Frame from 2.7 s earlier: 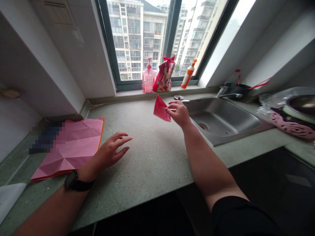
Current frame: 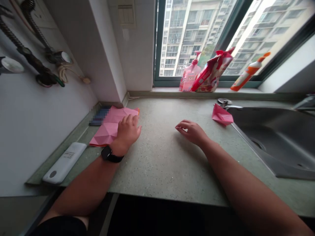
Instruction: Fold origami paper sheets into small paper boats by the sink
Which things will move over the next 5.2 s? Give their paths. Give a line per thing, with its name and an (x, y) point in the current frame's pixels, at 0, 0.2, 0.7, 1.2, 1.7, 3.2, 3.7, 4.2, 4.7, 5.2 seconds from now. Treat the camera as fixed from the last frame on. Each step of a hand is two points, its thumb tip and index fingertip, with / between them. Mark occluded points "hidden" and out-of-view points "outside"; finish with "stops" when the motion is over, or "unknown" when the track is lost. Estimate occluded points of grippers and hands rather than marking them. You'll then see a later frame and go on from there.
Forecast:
creased pink origami sheet: (112, 125) (114, 125) (115, 126) (115, 125) (131, 122) (167, 142) (165, 141) (173, 137) (175, 136) (172, 141)
left hand: (139, 126)/(138, 120) (136, 128)/(129, 122) (131, 129)/(127, 124) (129, 127)/(127, 124) (142, 123)/(141, 122) (170, 153)/(169, 140) (163, 145)/(163, 138) (164, 157)/(165, 141) (156, 153)/(160, 148) (171, 154)/(178, 146)
right hand: (177, 128)/(175, 131) (178, 127)/(177, 130) (178, 127)/(178, 131) (179, 126)/(179, 130) (181, 123)/(178, 123) (173, 129)/(172, 122) (172, 130)/(169, 128) (180, 128)/(176, 124) (182, 127)/(181, 121) (177, 130)/(174, 124)

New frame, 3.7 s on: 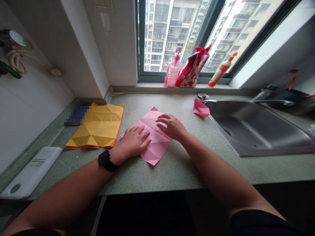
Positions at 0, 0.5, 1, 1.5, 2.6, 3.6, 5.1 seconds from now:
creased pink origami sheet: (151, 136) (158, 131) (160, 131) (157, 135) (154, 130) (148, 125) (150, 124)
left hand: (149, 140)/(149, 134) (151, 152)/(151, 136) (143, 149)/(146, 144) (157, 148)/(164, 140) (151, 146)/(151, 148) (137, 123)/(137, 118) (132, 120)/(134, 110)
right hand: (157, 125)/(154, 123) (166, 122)/(162, 119) (167, 121)/(166, 116) (162, 124)/(160, 119) (160, 127)/(159, 122) (161, 129)/(160, 130) (165, 119)/(163, 119)

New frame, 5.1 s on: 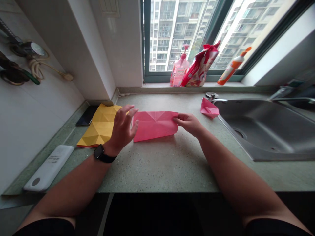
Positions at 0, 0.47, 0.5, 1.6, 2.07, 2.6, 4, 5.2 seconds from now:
left hand: (138, 121)/(139, 112) (153, 142)/(156, 135) (154, 143)/(156, 135) (155, 140)/(153, 129) (154, 141)/(152, 129) (156, 140)/(154, 129) (152, 139)/(152, 134) (143, 120)/(140, 121)
right hand: (171, 120)/(169, 120) (169, 119)/(168, 113) (168, 120)/(166, 115) (156, 141)/(155, 126) (170, 140)/(165, 123) (158, 139)/(153, 128) (165, 127)/(162, 128) (170, 124)/(167, 119)

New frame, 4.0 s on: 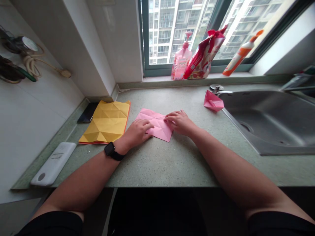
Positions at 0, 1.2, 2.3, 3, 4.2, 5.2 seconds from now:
creased pink origami sheet: (155, 125) (157, 116) (158, 125) (158, 126) (157, 122) (157, 123)
left hand: (152, 134)/(153, 130) (142, 115)/(140, 117) (145, 128)/(148, 128) (146, 134)/(152, 134) (142, 130)/(145, 130) (147, 128)/(147, 122)
right hand: (167, 123)/(163, 123) (170, 118)/(168, 114) (176, 122)/(166, 119) (172, 126)/(166, 126) (172, 126)/(166, 127) (169, 126)/(171, 105)

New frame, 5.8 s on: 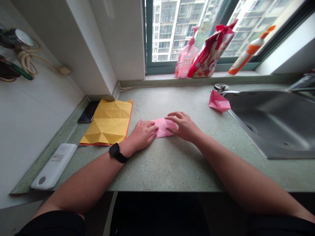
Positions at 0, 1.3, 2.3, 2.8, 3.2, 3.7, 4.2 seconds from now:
left hand: (156, 134)/(159, 131) (155, 137)/(165, 139) (156, 140)/(160, 138) (150, 135)/(149, 137) (152, 136)/(150, 129) (151, 136)/(149, 124) (149, 129)/(150, 122)
right hand: (166, 128)/(163, 120) (173, 136)/(166, 121) (167, 132)/(164, 128) (167, 132)/(164, 128) (170, 132)/(165, 127) (180, 117)/(175, 114) (177, 123)/(170, 125)

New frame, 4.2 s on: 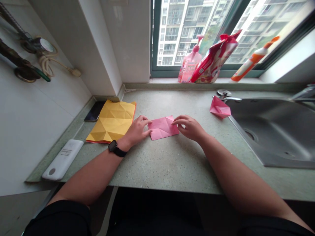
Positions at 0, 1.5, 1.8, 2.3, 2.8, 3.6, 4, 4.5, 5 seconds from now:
creased pink origami sheet: (163, 128) (156, 122) stops
left hand: (151, 130)/(153, 124) (152, 135)/(153, 135) (152, 135)/(154, 136) (154, 138)/(158, 131) (156, 140)/(159, 137) (160, 144)/(164, 135) (159, 144)/(164, 136) (159, 143)/(163, 137) (161, 143)/(166, 134)
right hand: (178, 126)/(171, 127) (171, 134)/(166, 136) (174, 133)/(168, 135) (173, 127)/(168, 123) (171, 126)/(169, 122) (164, 131)/(166, 129) (163, 131)/(167, 128) (171, 126)/(173, 124) (182, 116)/(181, 115)

